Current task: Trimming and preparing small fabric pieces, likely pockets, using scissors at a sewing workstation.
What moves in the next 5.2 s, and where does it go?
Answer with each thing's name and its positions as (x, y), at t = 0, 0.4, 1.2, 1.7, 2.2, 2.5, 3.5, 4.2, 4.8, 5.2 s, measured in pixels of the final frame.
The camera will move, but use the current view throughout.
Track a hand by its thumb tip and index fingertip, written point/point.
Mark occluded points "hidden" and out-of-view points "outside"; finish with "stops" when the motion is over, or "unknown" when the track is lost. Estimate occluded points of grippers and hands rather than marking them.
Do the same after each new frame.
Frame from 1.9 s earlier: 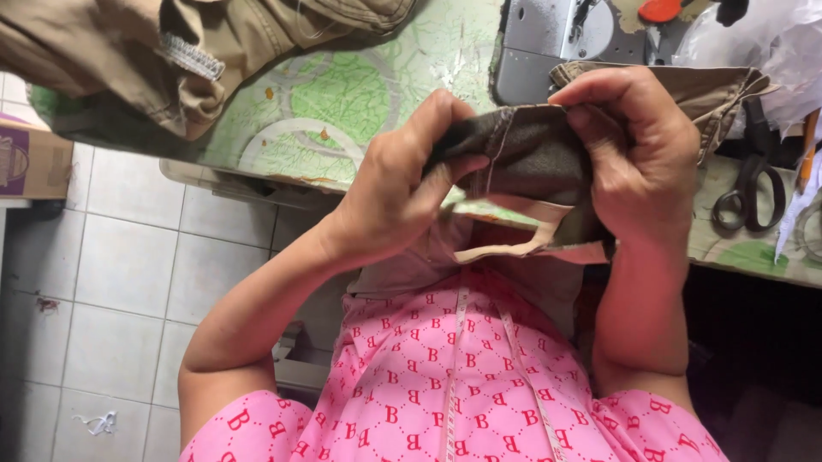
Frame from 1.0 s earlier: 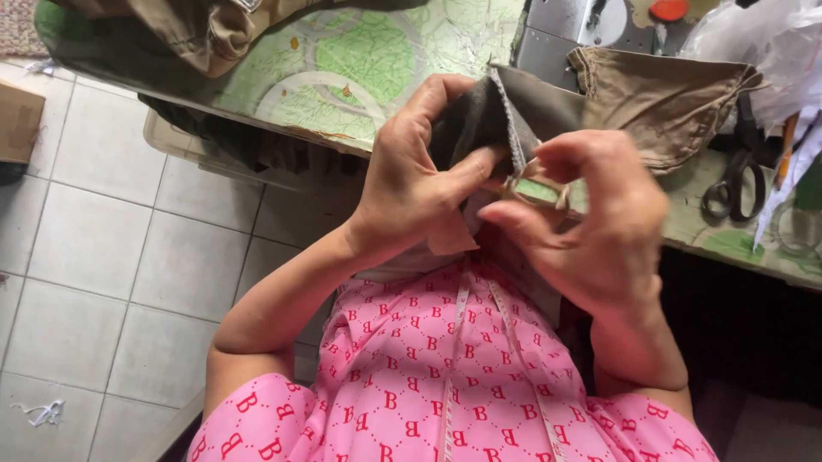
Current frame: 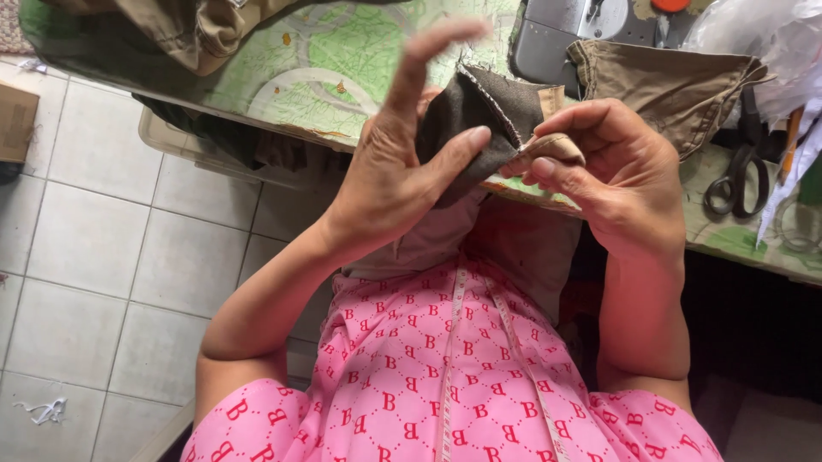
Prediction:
tan and dark grey fabric piece with strip: (485, 126) (491, 104) (490, 37) (486, 67) (489, 82) (471, 87) (487, 136) (484, 149) (483, 158) (485, 160)
small thread snips: hidden hidden hidden (691, 60) (668, 46) (714, 52) (596, 130) (583, 137) (578, 152) (582, 149)
khaki stitched pocket piece: (661, 92) (661, 92) (661, 92) (644, 104) (621, 116) (630, 87) stops
left hand: (496, 142)/(476, 46) (482, 113)/(488, 100) (496, 3)/outside (499, 67)/(518, 31) (531, 51)/(529, 43) (532, 70)/(515, 61) (533, 129)/(537, 117) (531, 142)/(532, 131) (523, 143)/(521, 132) (524, 133)/(517, 123)
right hand: (531, 168)/(544, 134) (515, 155)/(523, 128) (810, 142)/outside (672, 113)/(683, 101) (668, 69)/(685, 54) (729, 58)/(730, 59) (570, 157)/(588, 153) (555, 170)/(540, 167) (556, 180)/(554, 175) (555, 173)/(551, 182)

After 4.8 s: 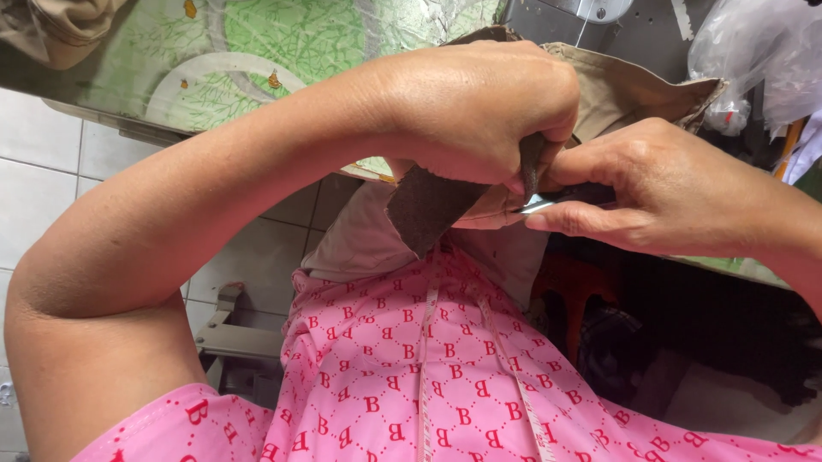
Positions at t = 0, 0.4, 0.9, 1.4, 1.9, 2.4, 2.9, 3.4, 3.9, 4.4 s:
tan and dark grey fabric piece with strip: (456, 196) (458, 202) (459, 203) (456, 207) (456, 214) (455, 214) (459, 226) (488, 198) (455, 196) (436, 173)
small thread snips: (568, 196) (573, 194) (575, 195) (575, 197) (582, 195) (585, 197) (644, 183) (583, 210) (578, 161) (526, 182)
left hand: (504, 180)/(502, 167) (505, 172)/(498, 160) (508, 174)/(498, 159) (505, 179)/(501, 155) (505, 199)/(525, 175) (516, 188)/(533, 170) (507, 191)/(542, 185) (499, 285)/(476, 245) (442, 191)/(435, 166) (421, 180)/(427, 175)
right hand: (540, 227)/(537, 212) (540, 220)/(533, 221) (544, 222)/(523, 208) (547, 224)/(536, 215) (545, 220)/(517, 209) (547, 223)/(562, 212) (575, 218)/(587, 172) (521, 222)/(537, 196) (509, 173)/(530, 148) (473, 177)/(486, 156)

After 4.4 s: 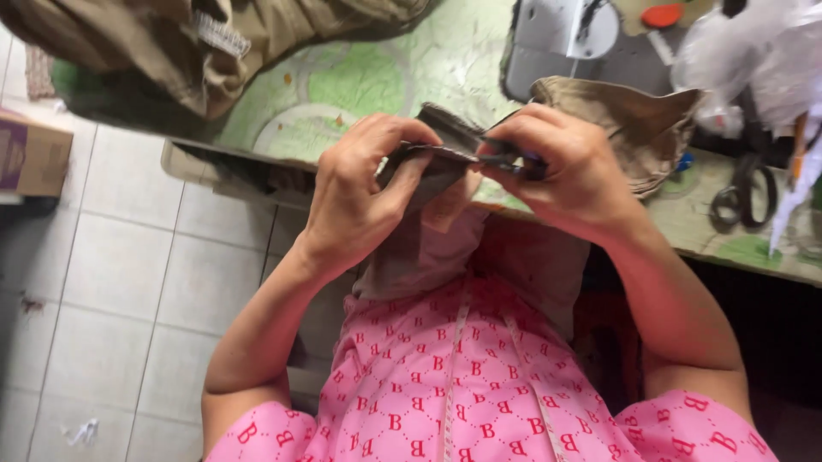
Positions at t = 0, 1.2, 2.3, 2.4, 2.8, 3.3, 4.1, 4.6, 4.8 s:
tan and dark grey fabric piece with strip: (447, 160) (457, 112) (429, 123) stops
small thread snips: (516, 163) (541, 178) (535, 189) (535, 192) (541, 200) (513, 185) (500, 179) stops
left hand: (434, 162)/(437, 156) (491, 178)/(497, 168) (474, 190)/(476, 183) (475, 192)/(479, 182) (477, 197)/(480, 183) (475, 197)/(480, 187) (476, 196)/(484, 184) (476, 188)/(474, 189) (475, 186)/(475, 186)
right hand: (478, 167)/(486, 149) (501, 175)/(506, 155) (500, 172)/(512, 177) (499, 174)/(511, 180) (514, 196)/(530, 170) (497, 188)/(508, 179) (489, 188)/(497, 178) stops

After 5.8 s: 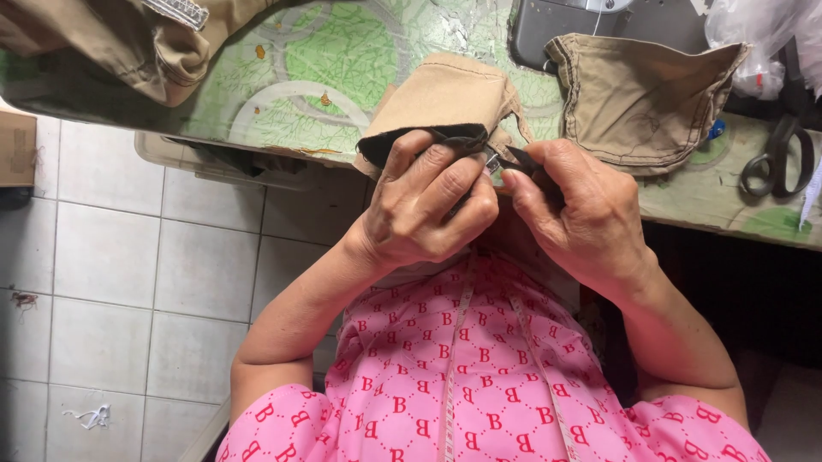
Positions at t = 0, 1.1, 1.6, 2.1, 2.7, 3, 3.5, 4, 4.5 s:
tan and dark grey fabric piece with strip: (439, 109) (431, 114) (428, 117) (432, 115) (432, 117) (434, 115) (418, 109) (394, 23) (413, 32)
small thread snips: (532, 169) (528, 170) (557, 171) (543, 164) (544, 165) (548, 170) outside (740, 154) (479, 143)
left hand: (488, 174)/(485, 184) (480, 179)/(484, 189) (479, 186)/(474, 200) (485, 183)/(480, 200) (481, 185)/(478, 202) (487, 181)/(486, 197) (451, 153)/(465, 156) (426, 87)/(426, 74) (441, 72)/(447, 8)
right hand: (511, 171)/(521, 162) (508, 174)/(516, 167) (507, 170)/(526, 157) (504, 162)/(514, 164) (502, 166)/(516, 161) (511, 163)/(524, 169) (756, 241)/(737, 244) (686, 106)/(699, 108) (443, 147)/(467, 75)

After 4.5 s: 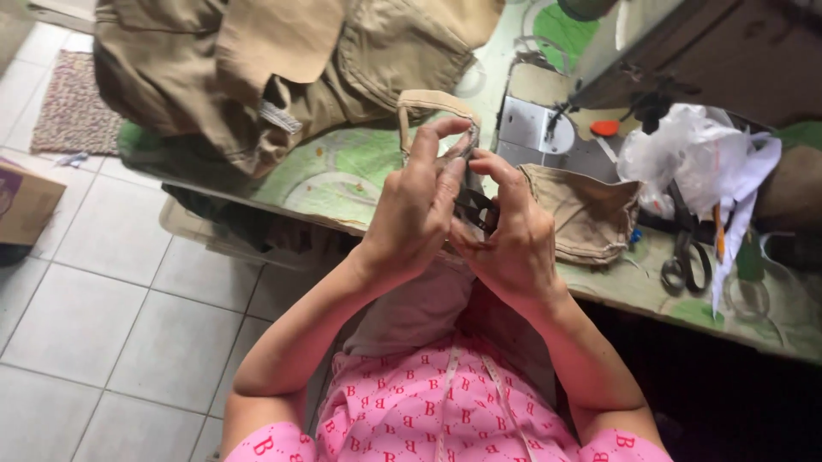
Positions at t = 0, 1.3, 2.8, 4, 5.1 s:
tan and dark grey fabric piece with strip: (443, 141) (454, 215) (453, 233) (465, 206) (438, 212)
small thread snips: (478, 209) (518, 187) (546, 216) (544, 202) (549, 205)
left hand: (458, 163)/(464, 131) (454, 179)/(461, 142) (461, 240)/(458, 227) (432, 186)/(430, 159) (449, 191)/(447, 176)
right hand: (453, 212)/(472, 167) (472, 189)/(478, 167) (494, 216)/(498, 204) (505, 193)/(505, 177) (489, 196)/(508, 195)

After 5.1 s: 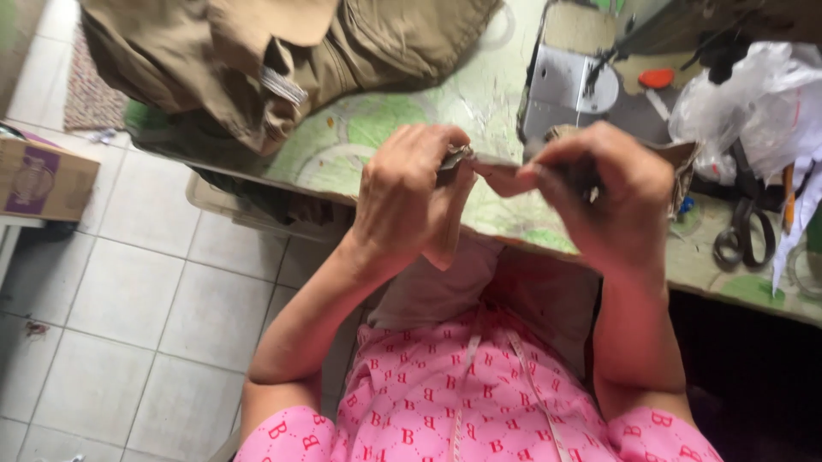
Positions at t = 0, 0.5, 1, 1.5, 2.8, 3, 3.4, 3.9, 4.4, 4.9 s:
tan and dark grey fabric piece with strip: (456, 193) (480, 231) (446, 236) (465, 230) (458, 222) (456, 222) (459, 227) (482, 237) (479, 221) (495, 217)
small thread snips: (584, 182) (577, 231) (546, 294) (557, 205) (541, 190) (539, 190) (536, 200) (542, 221) (562, 172) (549, 190)
left hand: (468, 168)/(466, 151) (508, 221)/(493, 195) (459, 205)/(467, 164) (485, 220)/(488, 189) (425, 187)/(447, 182) (425, 178)/(450, 178) (468, 209)/(465, 192) (482, 225)/(490, 214) (486, 180)/(487, 174) (502, 175)/(500, 171)
right hand: (513, 174)/(535, 171) (501, 216)/(522, 215) (489, 282)/(494, 254) (504, 216)/(500, 189) (503, 204)/(500, 208) (500, 206)/(499, 208) (494, 218)/(491, 203) (493, 236)/(499, 203) (518, 184)/(539, 146) (518, 194)/(537, 162)

